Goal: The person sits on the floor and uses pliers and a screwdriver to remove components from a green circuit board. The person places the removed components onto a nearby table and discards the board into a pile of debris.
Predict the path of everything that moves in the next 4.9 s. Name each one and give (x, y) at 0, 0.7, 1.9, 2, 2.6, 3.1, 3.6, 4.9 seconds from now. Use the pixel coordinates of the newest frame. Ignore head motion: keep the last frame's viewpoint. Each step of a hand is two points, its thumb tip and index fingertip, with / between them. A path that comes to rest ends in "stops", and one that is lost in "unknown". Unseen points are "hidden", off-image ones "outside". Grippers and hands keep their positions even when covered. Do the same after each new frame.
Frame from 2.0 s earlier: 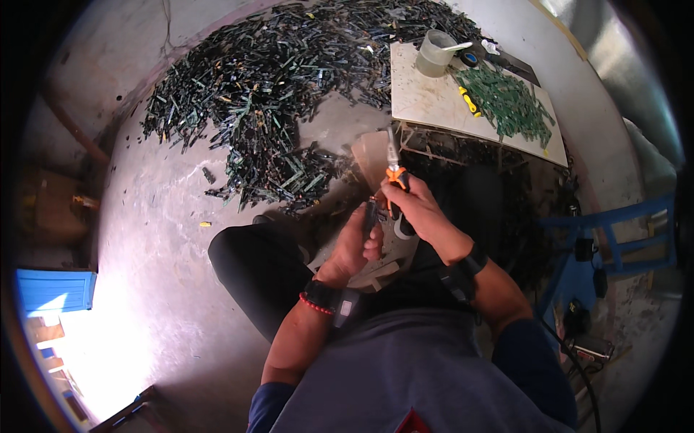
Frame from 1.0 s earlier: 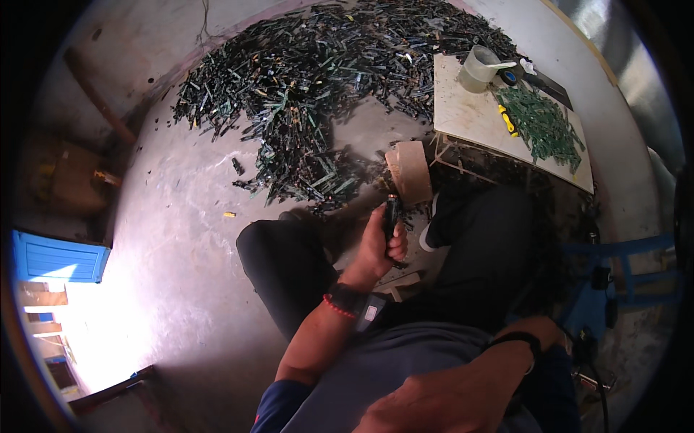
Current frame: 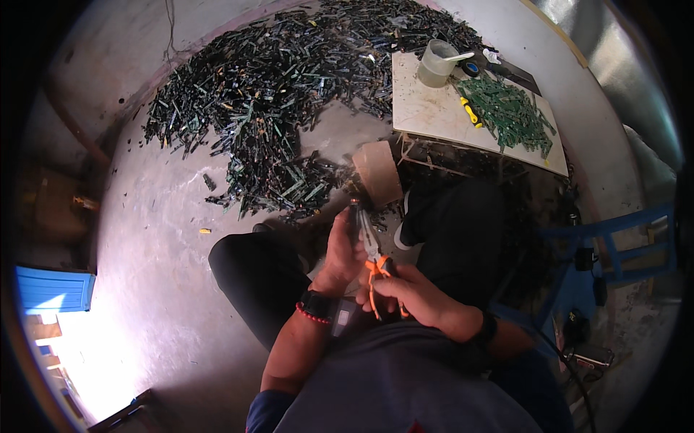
orange-handled needle-nose pliers: (378, 263) (379, 250) (383, 246) (382, 246) (385, 243) (392, 231) (404, 228) (407, 197)
narrow green and black circuit board: (354, 220) (360, 221) (362, 221) (360, 222) (361, 220) (358, 222) (352, 217) (380, 229)
left hand: (344, 208)/(359, 230) (348, 212)/(365, 221) (355, 213)/(370, 225) (353, 213)/(369, 226) (352, 213)/(365, 242) (352, 217)/(361, 242) (343, 209)/(354, 233) (372, 216)/(379, 246)
right hand: (377, 283)/(366, 283) (382, 264)/(366, 268) (388, 255)/(372, 268) (386, 256)/(371, 269) (386, 252)/(380, 265) (403, 239)/(411, 230) (406, 242)/(396, 246) (393, 212)/(390, 207)

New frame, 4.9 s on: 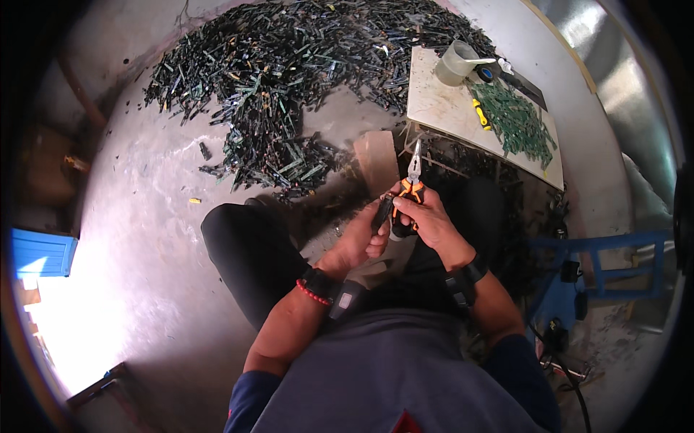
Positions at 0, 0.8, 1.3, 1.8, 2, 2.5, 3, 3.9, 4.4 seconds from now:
orange-handled needle-nose pliers: (412, 185) (426, 190) (428, 206) (394, 243) (388, 242) (383, 232) (382, 231) (379, 235) (384, 239)
narrow green and black circuit board: (382, 213) (393, 215) (386, 204) (380, 204) (377, 205) (373, 204) (372, 203) stops
left hand: (374, 200)/(379, 230) (385, 203)/(389, 233) (377, 193)/(383, 222) (371, 190)/(382, 219) (366, 192)/(382, 216) (381, 210)/(379, 205) (385, 219)/(369, 200) (375, 202)/(383, 206) (362, 191)/(378, 211)
right hand: (396, 198)/(394, 193) (408, 203)/(408, 196) (423, 219)/(415, 211) (397, 262)/(377, 252) (391, 259)/(372, 251) (384, 248)/(365, 242) (383, 245)/(368, 244) (382, 251)/(357, 250) (386, 253)/(366, 253)

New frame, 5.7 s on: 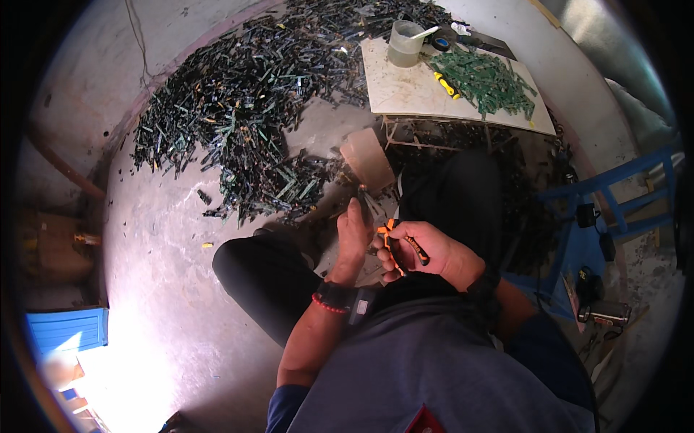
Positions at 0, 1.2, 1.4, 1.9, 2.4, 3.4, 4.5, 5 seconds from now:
orange-handled needle-nose pliers: (385, 227) (402, 210) (399, 224) (387, 228) (384, 226) (385, 221) (404, 203) (411, 205)
right hand: (392, 235)/(381, 243) (403, 225)/(398, 231) (404, 235)/(396, 243) (388, 241)/(384, 249) (384, 237)/(382, 249) (380, 227)/(381, 247) (407, 206)/(416, 195) (408, 216)/(414, 204)

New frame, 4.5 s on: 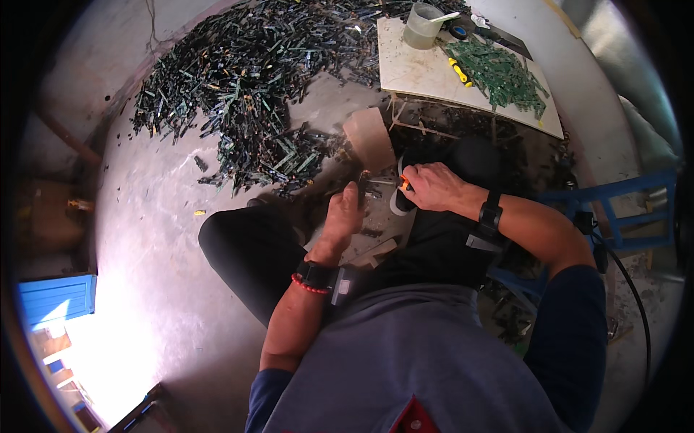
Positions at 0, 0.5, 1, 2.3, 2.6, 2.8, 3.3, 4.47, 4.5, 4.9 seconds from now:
orange-handled needle-nose pliers: (403, 184) (410, 186) (384, 208) (366, 214) (374, 214) (378, 211) (379, 210) (380, 203) stops
left hand: (353, 180)/(362, 202) (348, 183)/(360, 205) (347, 180)/(358, 199) (353, 179)/(367, 180) (352, 182)/(360, 185) (346, 183)/(358, 189) (348, 180)/(361, 193) (347, 180)/(361, 204) (346, 181)/(361, 205) (351, 176)/(361, 200)
right hand: (406, 188)/(416, 178) (406, 197)/(413, 186) (384, 214)/(376, 234) (366, 220)/(350, 235) (375, 220)/(361, 234) (380, 218)/(366, 234) (382, 217)/(370, 235) (378, 207)/(375, 228) stops

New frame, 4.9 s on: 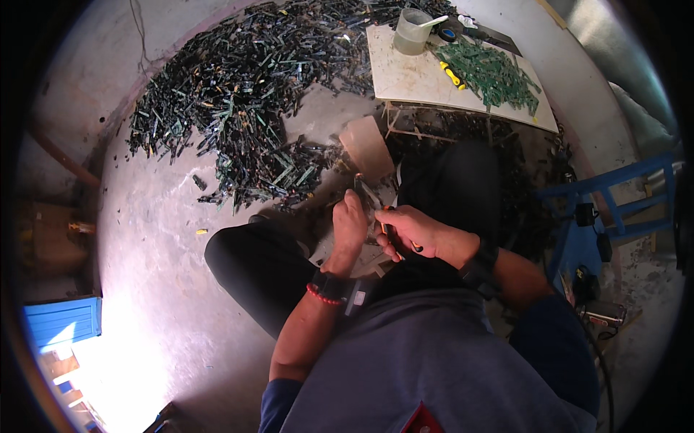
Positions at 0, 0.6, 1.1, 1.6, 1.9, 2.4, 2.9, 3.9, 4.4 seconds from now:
orange-handled needle-nose pliers: (384, 212) (390, 205) (395, 208) (400, 198) (401, 197) (432, 120) (429, 91) (427, 85) (427, 85)
narrow green and black circuit board: (359, 191) (355, 193) (355, 194) (356, 192) (357, 192) (358, 191) (355, 191) (359, 195) (388, 197)
left hand: (350, 189)/(362, 211) (347, 197)/(356, 210) (346, 193)/(360, 211) (343, 192)/(360, 209) (344, 191)/(361, 210) (350, 189)/(362, 209) (352, 194)/(358, 211) (352, 190)/(367, 213) (354, 191)/(369, 224)
right hand: (378, 214)/(379, 233) (388, 214)/(404, 215) (394, 215)/(392, 233) (401, 212)/(393, 217) (402, 211)/(394, 214) (434, 143)/(436, 130) (424, 98)/(436, 87) (367, 188)/(360, 187) (381, 181)/(371, 184)

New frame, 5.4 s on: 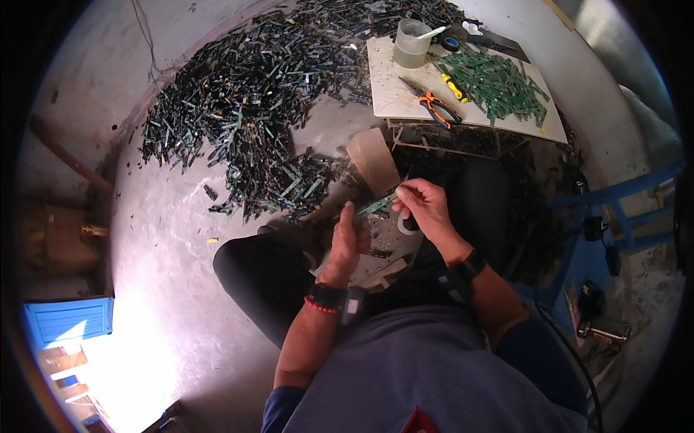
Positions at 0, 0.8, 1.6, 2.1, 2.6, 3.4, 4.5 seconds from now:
left hand: (347, 205)/(362, 229) (365, 207)/(372, 230) (389, 215)/(380, 226) (373, 208)/(377, 232) (363, 206)/(367, 232) stops
right hand: (399, 190)/(397, 190) (395, 199)/(398, 185) (402, 193)/(399, 180) (391, 194)/(397, 182) (386, 199)/(398, 192) (380, 199)/(395, 192) (405, 198)/(398, 193)

